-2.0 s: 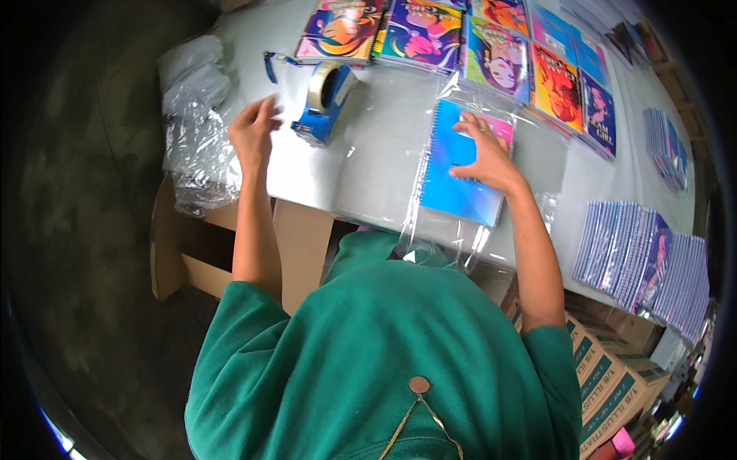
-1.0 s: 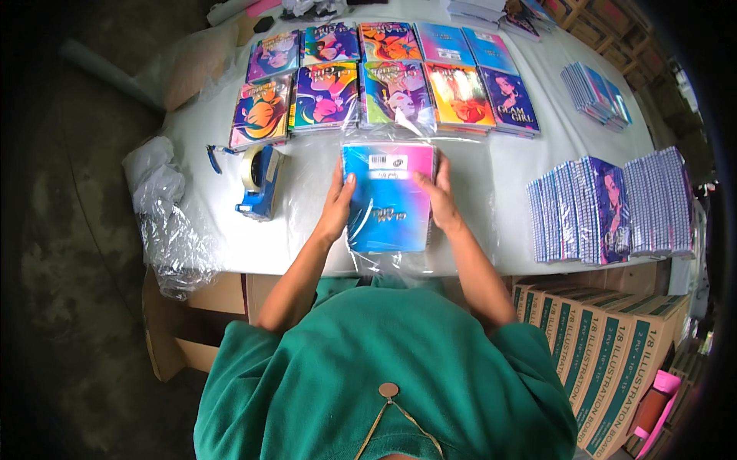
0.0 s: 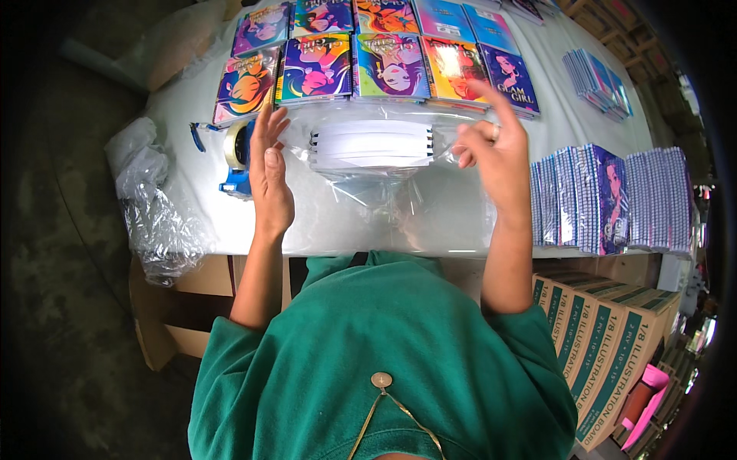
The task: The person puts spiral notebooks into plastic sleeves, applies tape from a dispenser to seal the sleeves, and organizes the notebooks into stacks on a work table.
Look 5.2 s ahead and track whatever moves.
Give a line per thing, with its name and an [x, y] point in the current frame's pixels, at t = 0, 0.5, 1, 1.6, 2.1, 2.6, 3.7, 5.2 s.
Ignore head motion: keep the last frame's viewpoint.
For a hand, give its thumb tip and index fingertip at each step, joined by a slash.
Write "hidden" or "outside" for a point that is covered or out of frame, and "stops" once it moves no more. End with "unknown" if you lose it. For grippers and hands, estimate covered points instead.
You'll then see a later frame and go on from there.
plastic-wrapped notebook bundle: [371, 152] [371, 152] [371, 152] [361, 146] [372, 145] [373, 151] [371, 148] [327, 127]
left hand: [268, 149]/[261, 107] [315, 179]/[240, 137] [353, 131]/[345, 118] [340, 165]/[334, 144] [387, 174]/[375, 124] [334, 36]/[346, 24] [232, 174]/[237, 181] [359, 199]/[378, 196]
right hand: [467, 129]/[473, 91] [389, 173]/[396, 170] [369, 217]/[368, 202] [364, 143]/[364, 105] [391, 173]/[399, 140] [378, 174]/[369, 148] [388, 166]/[385, 170] [344, 150]/[369, 88]

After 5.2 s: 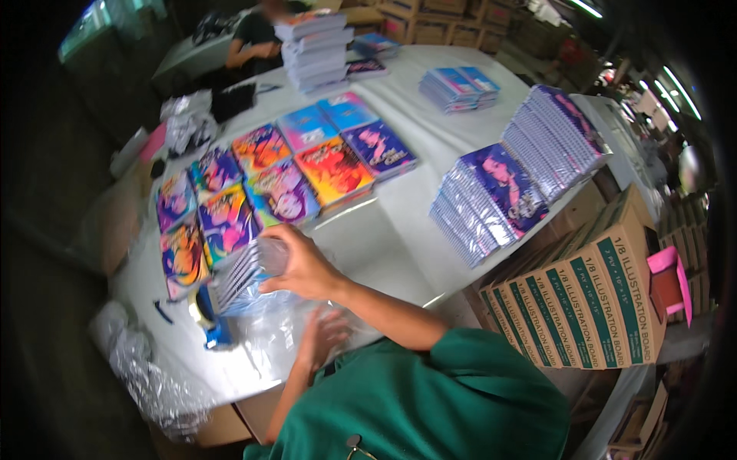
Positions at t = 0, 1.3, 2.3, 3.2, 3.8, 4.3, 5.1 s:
plastic-wrapped notebook bundle: [251, 278] [299, 272] [283, 267] [288, 265] [294, 268] [295, 266] [285, 279]
left hand: [309, 317]/[324, 308] [271, 308]/[252, 291] [263, 269]/[247, 238] [295, 284]/[296, 275] [213, 328]/[219, 333] [195, 349]/[199, 350] [293, 310]/[280, 315]
right hand: [272, 289]/[269, 234] [296, 318]/[280, 284] [304, 294]/[294, 275] [310, 272]/[304, 256] [315, 277]/[315, 283] [316, 276]/[316, 281] [298, 297]/[285, 263]

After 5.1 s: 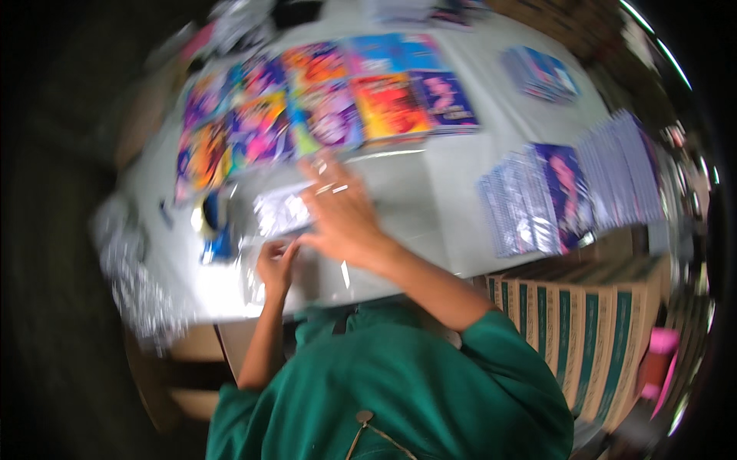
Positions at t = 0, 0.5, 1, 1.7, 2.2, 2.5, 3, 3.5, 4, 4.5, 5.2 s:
plastic-wrapped notebook bundle: [297, 210] [538, 181] [662, 164] [654, 152] [654, 158] stops
blue tape dispenser: [213, 227] [213, 227] [213, 227] [213, 227] [213, 227] [211, 227] [188, 215] stops
green and lilac Glam Girl notebook: [326, 116] [326, 116] [326, 116] [326, 116] [326, 116] [326, 116] [326, 116] [319, 139] [218, 163] [320, 221] hidden
navy Glam Girl notebook: [443, 100] [443, 100] [443, 100] [443, 100] [443, 100] [443, 100] [443, 100] [450, 106] [371, 125] [356, 212] hidden
left hand: [298, 243]/[282, 245] [439, 169]/[476, 88] [639, 146]/[647, 110] [645, 109]/[618, 91] [307, 145]/[295, 132] [231, 210]/[219, 204] [308, 131]/[303, 114] [327, 166]/[325, 142] [228, 203]/[223, 188] [263, 178]/[264, 150] [269, 167]/[252, 150]
right hand: [307, 232]/[302, 192] [570, 246]/[634, 196] [657, 216]/[678, 201] [668, 207]/[674, 207] [523, 343]/[511, 337] [435, 416]/[430, 412] [455, 94]/[462, 90] [426, 110]/[441, 97] [416, 121]/[418, 110] [401, 118]/[411, 106] [408, 105]/[423, 94]

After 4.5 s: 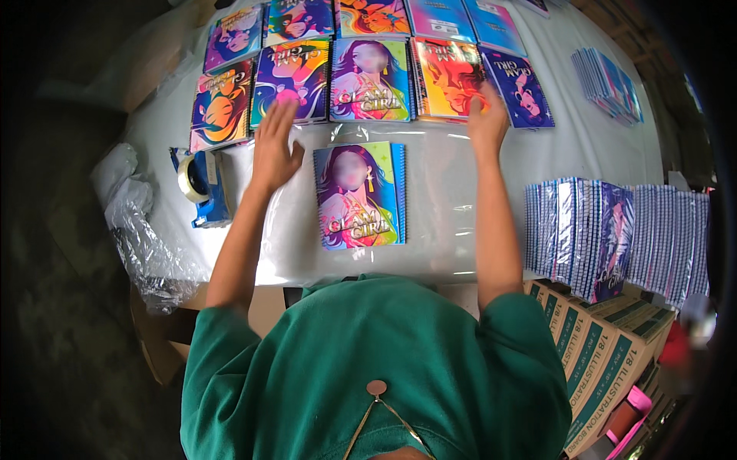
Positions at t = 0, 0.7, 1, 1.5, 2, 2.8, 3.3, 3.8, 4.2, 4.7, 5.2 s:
red and yellow Glam Girl notebook: [449, 78] [458, 75] [516, 71] [385, 192] [370, 180] [370, 180] [370, 180] hidden hidden hidden hidden
maroon and orange Glam Girl notebook: [221, 103] [221, 103] [210, 110] [336, 238] [319, 216] [319, 216] [319, 216] [319, 216] [319, 216] [319, 216] hidden
violet and pink Glam Girl notebook: [234, 37] [234, 37] [234, 37] [234, 37] [227, 39] [230, 34] [279, 22] [349, 157] [274, 97] [397, 194] [371, 202]
blue and teal Glam Girl notebook: [299, 20] [299, 20] [299, 20] [299, 20] [299, 20] [299, 20] [318, 2] [358, 228] [368, 248] [368, 248] hidden
orange and blue Glam Girl notebook: [372, 16] [372, 16] [372, 16] [372, 16] [365, 14] [420, 22] [425, 7] [577, 175] [402, 181] [384, 129] [384, 129]
blue-backed pink and orange notebook: [440, 20] [440, 20] [440, 20] [440, 20] [440, 20] outside outside [383, 62] [344, 189] hidden hidden
left hand: [295, 137]/[301, 105] [303, 124]/[286, 103] [236, 110]/[222, 108] [309, 220]/[331, 202] [256, 35]/[237, 32] [253, 33]/[238, 23] [327, 20]/[305, 18] [311, 194]/[317, 183] [245, 198]/[222, 187] [306, 193]/[310, 179] [361, 228]/[351, 194]
right hand: [468, 96]/[481, 85] [478, 84]/[496, 75] [546, 114]/[555, 97] [405, 206]/[412, 189] [378, 28]/[408, 13] [433, 33]/[448, 26] [447, 13]/[458, 5] [546, 154]/[531, 147] [432, 187]/[434, 183] [438, 180]/[427, 170] [421, 203]/[406, 191]

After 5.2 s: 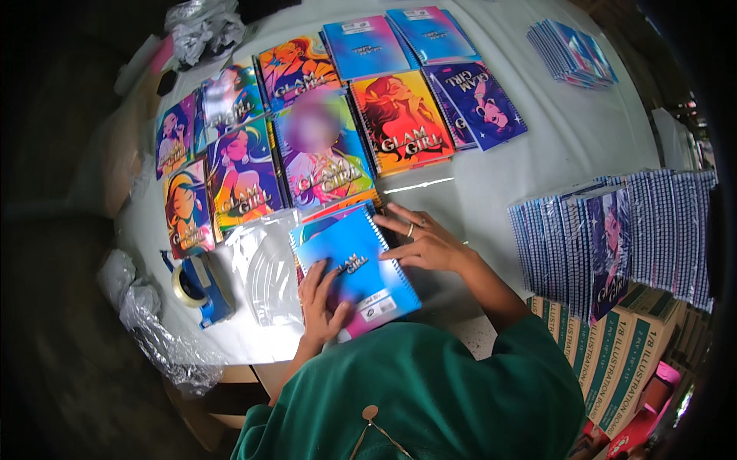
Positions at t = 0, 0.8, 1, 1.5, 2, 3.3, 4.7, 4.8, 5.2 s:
violet and pink Glam Girl notebook: [355, 270] [328, 228] [328, 228] [328, 228] [328, 228] hidden hidden hidden hidden
blue and pink spiral notebook: [432, 34] [435, 32] [430, 30] [423, 32] [398, 43] [395, 352] hidden hidden hidden
left hand: [349, 302]/[332, 271] [363, 302]/[363, 280] [362, 302]/[362, 282] [360, 302]/[363, 282] [349, 303]/[347, 281] [329, 348]/[270, 291] [342, 345]/[291, 295] [338, 345]/[278, 294] [338, 351]/[291, 291]
right hand: [402, 262]/[383, 257] [421, 53]/[427, 44] [416, 55]/[420, 49] [409, 59]/[414, 47] [421, 70]/[417, 46] [394, 317]/[403, 268] [384, 355]/[388, 279] [387, 360]/[385, 283] [381, 357]/[379, 275]

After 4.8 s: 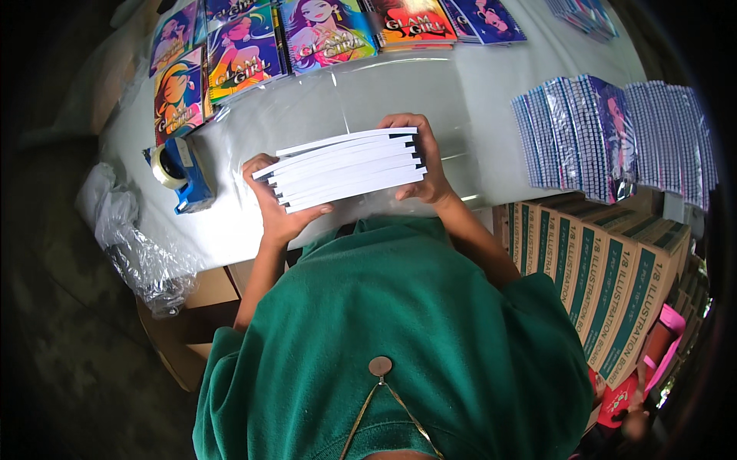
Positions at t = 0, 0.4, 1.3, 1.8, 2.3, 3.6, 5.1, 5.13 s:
stack of assorted spiral notebooks: [346, 169] [343, 163] [347, 147] [350, 148] [350, 148] [350, 148] [343, 148] [343, 147]
left hand: [332, 209]/[268, 150] [334, 206]/[283, 142] [334, 166]/[322, 180] [261, 168]/[244, 163] [258, 169]/[240, 165] [236, 217]/[255, 211] [358, 176]/[357, 167] [360, 176]/[359, 164]
right hand: [395, 208]/[391, 123] [388, 201]/[385, 114] [366, 165]/[389, 173] [456, 141]/[464, 133] [454, 138]/[463, 132] [474, 181]/[465, 181] [363, 160]/[369, 172] [360, 162]/[366, 172]

